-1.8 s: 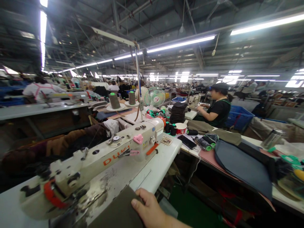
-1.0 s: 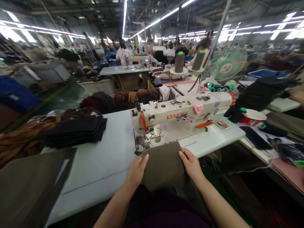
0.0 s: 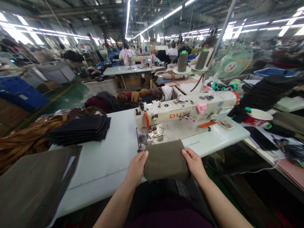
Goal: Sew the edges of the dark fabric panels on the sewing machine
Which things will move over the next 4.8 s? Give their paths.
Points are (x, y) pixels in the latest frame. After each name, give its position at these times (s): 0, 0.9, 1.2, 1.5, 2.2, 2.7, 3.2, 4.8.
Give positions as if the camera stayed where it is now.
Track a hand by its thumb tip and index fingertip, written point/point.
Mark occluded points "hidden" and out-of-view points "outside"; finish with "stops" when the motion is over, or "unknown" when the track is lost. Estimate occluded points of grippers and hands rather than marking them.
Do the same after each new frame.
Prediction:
olive fabric panel with black backing: (165, 161) (165, 163) (165, 162) (165, 161) (171, 171) (172, 168) (167, 170) (170, 159)
left hand: (149, 152)/(150, 159) (151, 156)/(151, 161) (151, 155)/(150, 161) (150, 155)/(150, 159) (153, 171)/(158, 169) (154, 175)/(160, 173) (158, 166)/(158, 165) unknown
right hand: (183, 151)/(181, 154) (179, 149)/(179, 153) (180, 148)/(179, 152) (180, 148)/(179, 151) (188, 154)/(185, 153) (190, 155)/(190, 160) (178, 156)/(173, 157) (160, 177)/(159, 163)

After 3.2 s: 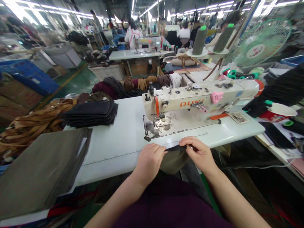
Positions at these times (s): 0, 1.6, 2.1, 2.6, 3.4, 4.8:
olive fabric panel with black backing: (174, 157) (176, 147) (173, 145) (171, 148) (168, 150) (167, 151)
right hand: (187, 145)/(181, 146) (165, 163)/(165, 150) (167, 163)/(171, 147) (171, 165)/(174, 146) (169, 151)/(169, 138) (178, 140)/(182, 129)

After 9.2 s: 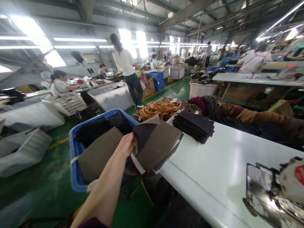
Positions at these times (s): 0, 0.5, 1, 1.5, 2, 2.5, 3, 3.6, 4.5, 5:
olive fabric panel with black backing: (151, 138) (160, 144) (185, 171) (186, 177) (187, 178) (186, 179) (189, 177) (205, 190) (237, 215) outside
left hand: (141, 134)/(142, 136) (159, 149)/(159, 150) (196, 189)/(196, 187) (166, 140)/(169, 131) (168, 142)/(169, 132) (166, 141)/(168, 132) (193, 211)/(195, 179) (202, 215)/(209, 195) (226, 190)/(222, 176) (243, 201)/(234, 195)

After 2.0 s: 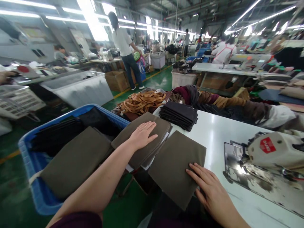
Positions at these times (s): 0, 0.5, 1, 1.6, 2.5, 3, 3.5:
olive fabric panel with black backing: (178, 166) (177, 166) (180, 164) (195, 172) (221, 187) (242, 202) outside
left hand: (156, 135)/(157, 125) (154, 134)/(156, 124) (186, 193)/(186, 165) (194, 194)/(198, 176) (213, 170)/(208, 158) (225, 175)/(218, 171) (235, 184)/(225, 177)
right hand: (199, 185)/(188, 170) (200, 186)/(188, 171) (202, 183)/(190, 175) (211, 176)/(211, 168) (245, 201)/(246, 184) outside/(262, 218) outside

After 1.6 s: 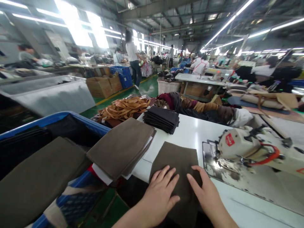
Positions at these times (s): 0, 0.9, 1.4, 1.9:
olive fabric panel with black backing: (177, 174) (199, 184) (217, 195) (244, 215)
left hand: (176, 197)/(180, 177) (191, 168)/(187, 158) (201, 171)/(196, 169) (210, 179)/(203, 174)
right hand: (191, 175)/(191, 168) (218, 194)/(219, 177) (243, 218)/(233, 207) outside/(262, 220)

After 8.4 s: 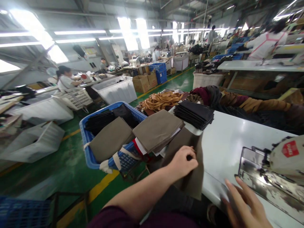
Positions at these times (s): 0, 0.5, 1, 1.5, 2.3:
olive fabric panel with black backing: (186, 161) (207, 177) (217, 179) stops
left hand: (195, 162)/(195, 162) (182, 171)/(197, 169) (195, 167)/(191, 170) (231, 173)/(231, 167) (229, 170)/(224, 168)
right hand: (227, 202)/(221, 181) (240, 205)/(232, 197) (250, 207)/(251, 220) (250, 210)/(244, 211) (248, 206)/(247, 191)

